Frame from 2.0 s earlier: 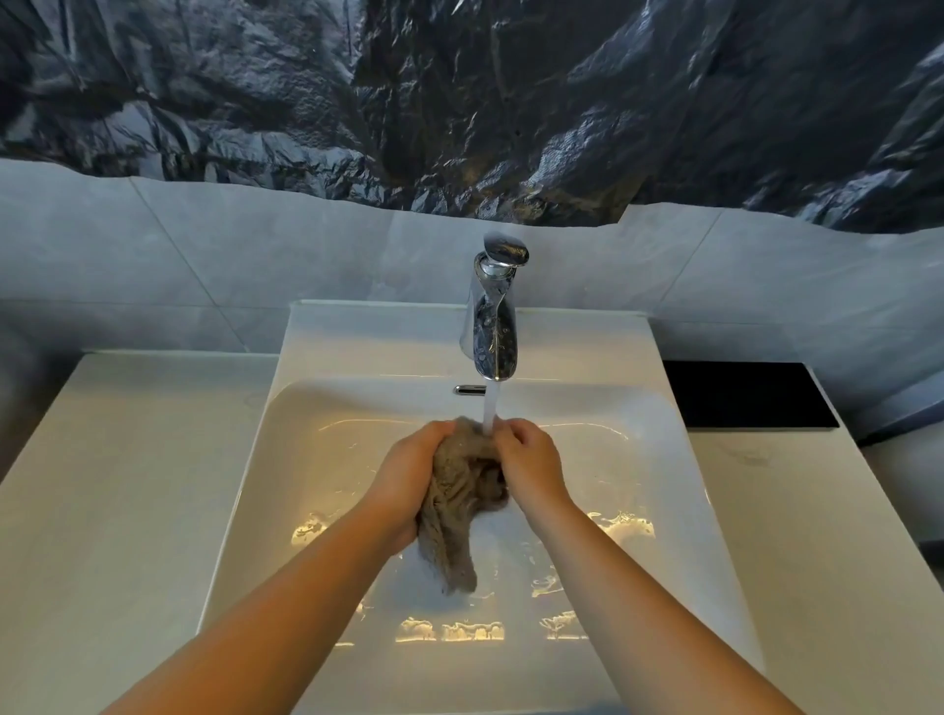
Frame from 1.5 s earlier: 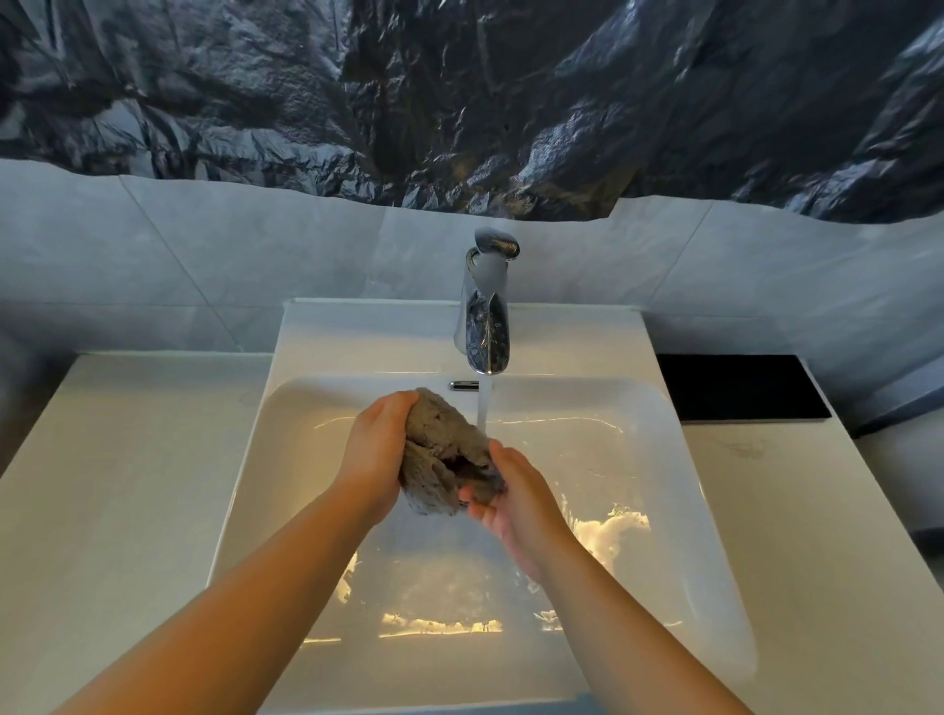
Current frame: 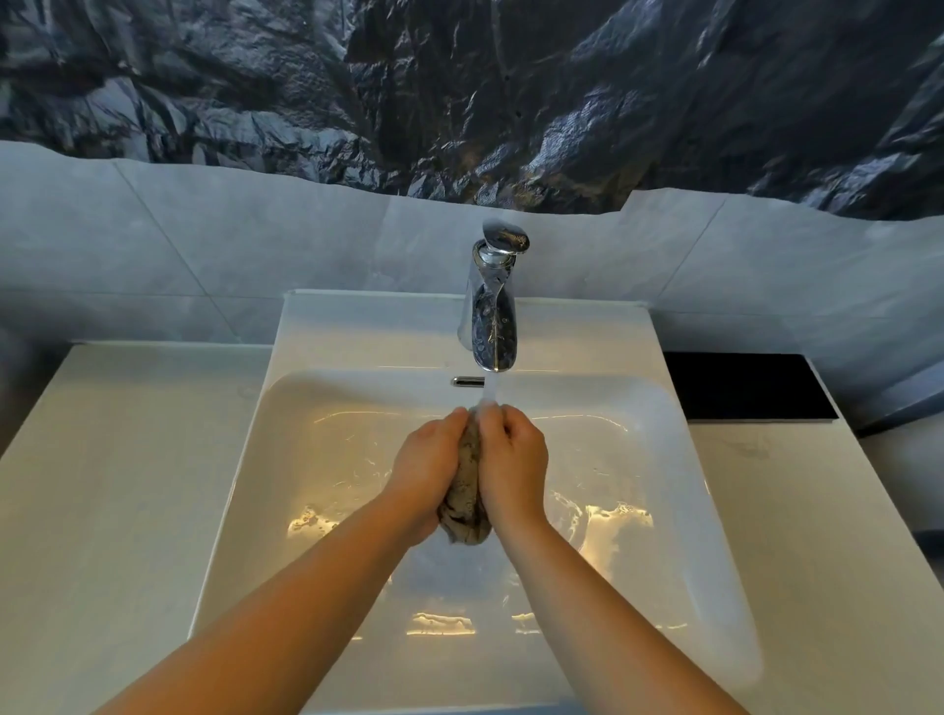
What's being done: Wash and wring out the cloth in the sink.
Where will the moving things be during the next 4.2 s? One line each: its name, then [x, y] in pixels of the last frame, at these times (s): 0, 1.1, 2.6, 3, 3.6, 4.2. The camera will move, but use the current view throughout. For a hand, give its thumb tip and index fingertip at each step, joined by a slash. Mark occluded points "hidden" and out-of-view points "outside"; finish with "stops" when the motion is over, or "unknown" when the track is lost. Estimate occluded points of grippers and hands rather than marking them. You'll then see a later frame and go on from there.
gray cloth: [465, 486] [474, 457] [390, 483] [371, 505] [429, 576] [458, 599]
chrome faucet lever: [504, 237] [504, 237] [498, 258] [499, 271] stops
left hand: [462, 411]/[488, 435] [465, 401]/[485, 444] [383, 416]/[395, 453] [372, 424]/[397, 453] [383, 496]/[379, 509] [396, 576]/[380, 560]
right hand: [485, 400]/[468, 425] [502, 383]/[485, 394] [488, 310]/[505, 241] [475, 449]/[457, 436] [483, 507]/[472, 532] [522, 487]/[505, 495]

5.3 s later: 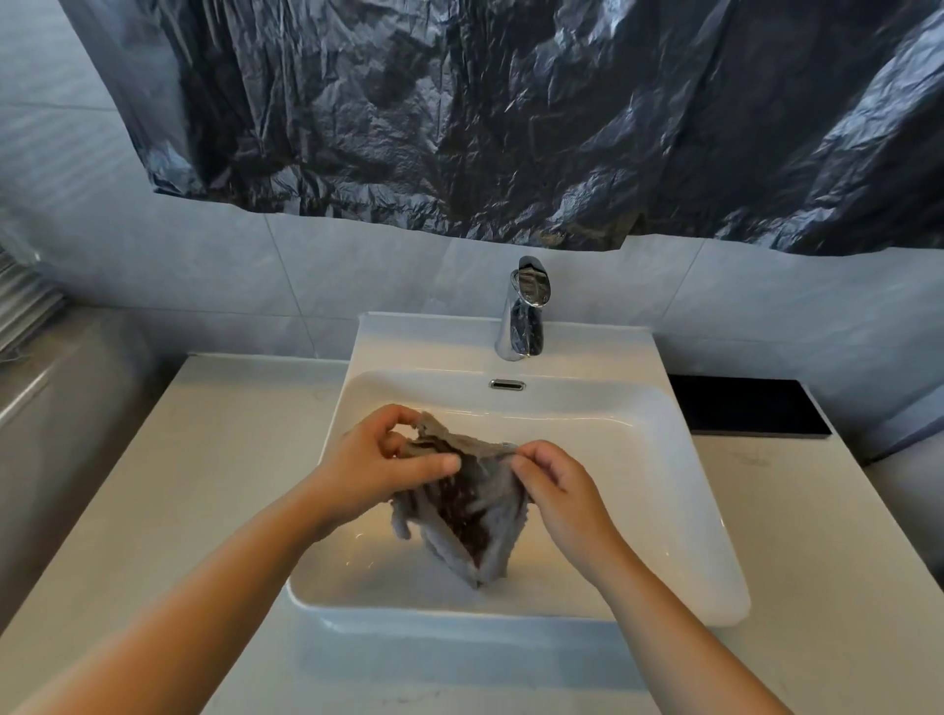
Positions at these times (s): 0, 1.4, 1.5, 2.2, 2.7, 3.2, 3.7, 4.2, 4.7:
gray cloth: [465, 498] [490, 475] [487, 473] [496, 469] [494, 486] [487, 502] [486, 500] [471, 438] [473, 366]
left hand: [457, 453]/[436, 437] [461, 401]/[445, 399] [452, 403]/[439, 400] [440, 419]/[432, 406] [445, 452]/[434, 434] [471, 456]/[482, 448] [484, 458]/[485, 455] [429, 379]/[438, 377] [425, 310]/[431, 311]
right hand: [514, 459]/[505, 472] [566, 463]/[570, 484] [570, 465]/[571, 483] [568, 422]/[550, 407] [552, 459]/[554, 461] [511, 453]/[505, 449] [508, 443]/[504, 429] [542, 380]/[528, 371] [542, 328]/[571, 329]

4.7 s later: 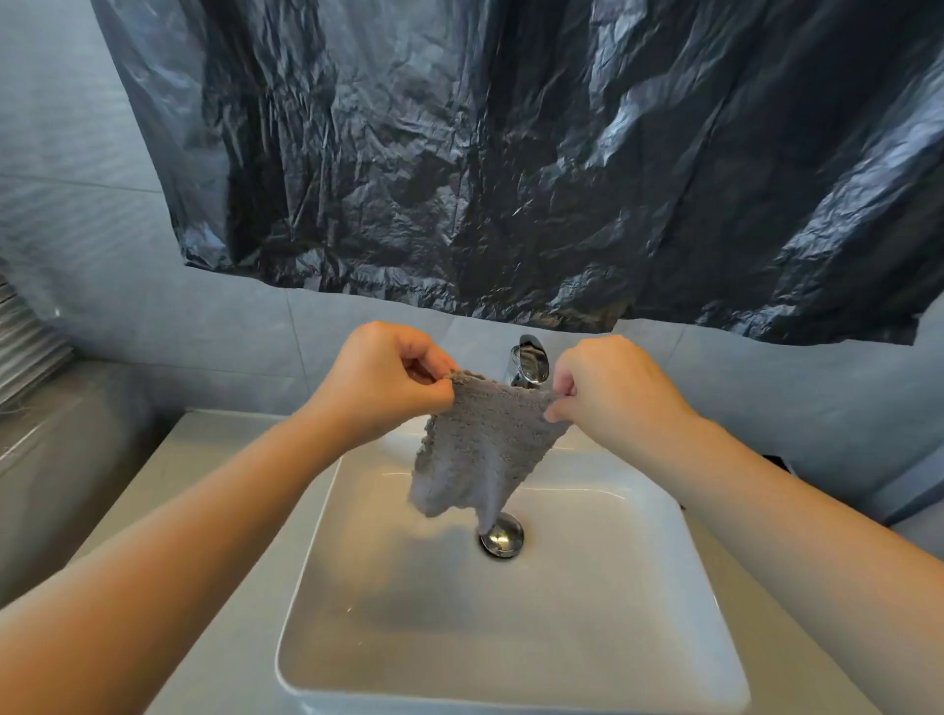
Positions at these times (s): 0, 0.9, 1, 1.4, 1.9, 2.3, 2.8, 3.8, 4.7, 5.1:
gray cloth: [481, 442] [451, 463] [455, 463] [474, 471] [486, 462] [459, 444] [433, 416] [439, 572] [444, 586] [445, 569]
left hand: [439, 388]/[445, 390] [419, 392]/[425, 391] [419, 392]/[428, 392] [415, 414]/[423, 413] [410, 394]/[422, 371] [400, 377]/[415, 360] [382, 344]/[393, 329] [392, 522]/[404, 510] [397, 595]/[408, 594] [414, 538]/[414, 522]
right hand: [544, 408]/[571, 410] [530, 440]/[516, 441] [535, 435]/[525, 440] [545, 406]/[553, 420] [556, 390]/[547, 368] [539, 392]/[514, 395] [512, 357]/[495, 362] [497, 531]/[483, 530] [486, 615]/[482, 621] [470, 568]/[470, 537]

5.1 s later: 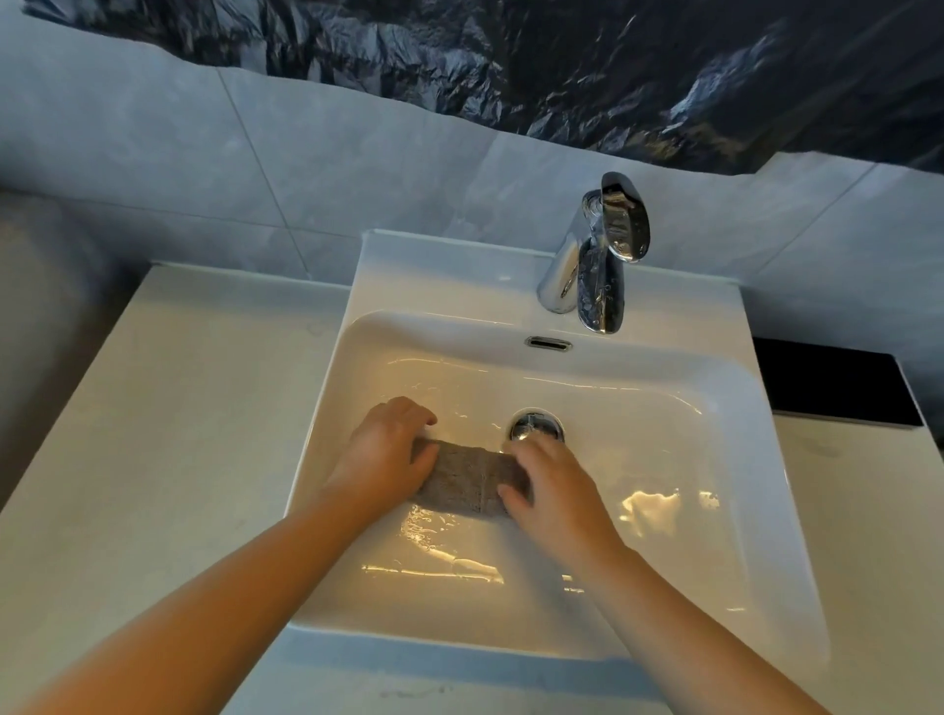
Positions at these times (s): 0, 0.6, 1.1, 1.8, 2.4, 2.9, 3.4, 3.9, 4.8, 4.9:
gray cloth: [469, 479] [481, 469] [537, 494] [590, 447] [605, 480] [596, 432] [613, 447] [639, 517] [598, 469] [597, 469]
left hand: [432, 442]/[433, 422] [450, 485]/[437, 493] [551, 545]/[557, 516] [598, 481]/[568, 442] [641, 547]/[609, 533] [602, 458]/[566, 415] [618, 474]/[568, 456] [698, 540]/[643, 581] [600, 495]/[567, 473] [596, 493]/[565, 471]
right hand: [500, 482]/[501, 444] [508, 449]/[502, 427] [569, 396]/[560, 380] [588, 378]/[600, 415] [674, 405]/[604, 423] [601, 377]/[638, 427] [654, 381]/[622, 387] [735, 441]/[657, 415] [622, 431]/[634, 472] [620, 432]/[629, 472]

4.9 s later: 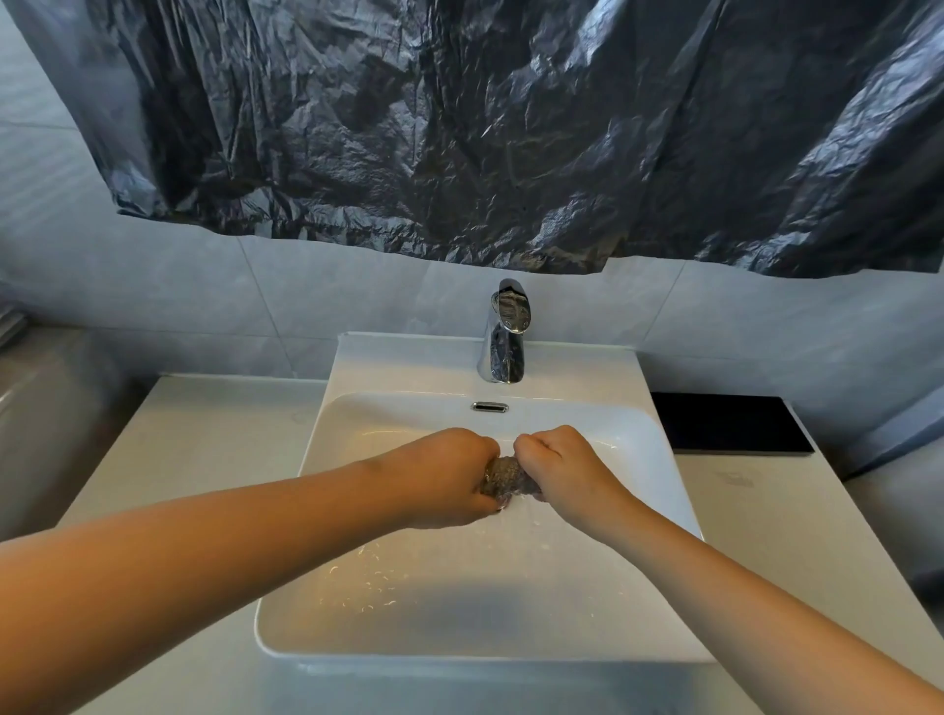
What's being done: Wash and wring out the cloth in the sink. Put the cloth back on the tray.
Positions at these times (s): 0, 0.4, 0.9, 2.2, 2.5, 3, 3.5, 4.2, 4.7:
gray cloth: [507, 476] [509, 453] [512, 467] [539, 508] [549, 505] [655, 557] [751, 592] [866, 530] [795, 429]
left hand: [506, 491]/[485, 481] [528, 478]/[500, 472] [517, 450]/[522, 513] [538, 514]/[504, 498] [546, 504]/[525, 524] [625, 526]/[620, 565] [743, 625]/[710, 602] [883, 503]/[864, 498] [771, 405]/[756, 410]
right hand: [517, 445]/[535, 480] [531, 416]/[538, 457] [563, 428]/[541, 396] [541, 477]/[545, 507] [562, 472]/[546, 472] [694, 576]/[694, 518] [778, 576]/[802, 544] [894, 507]/[859, 524] [820, 415]/[824, 425]

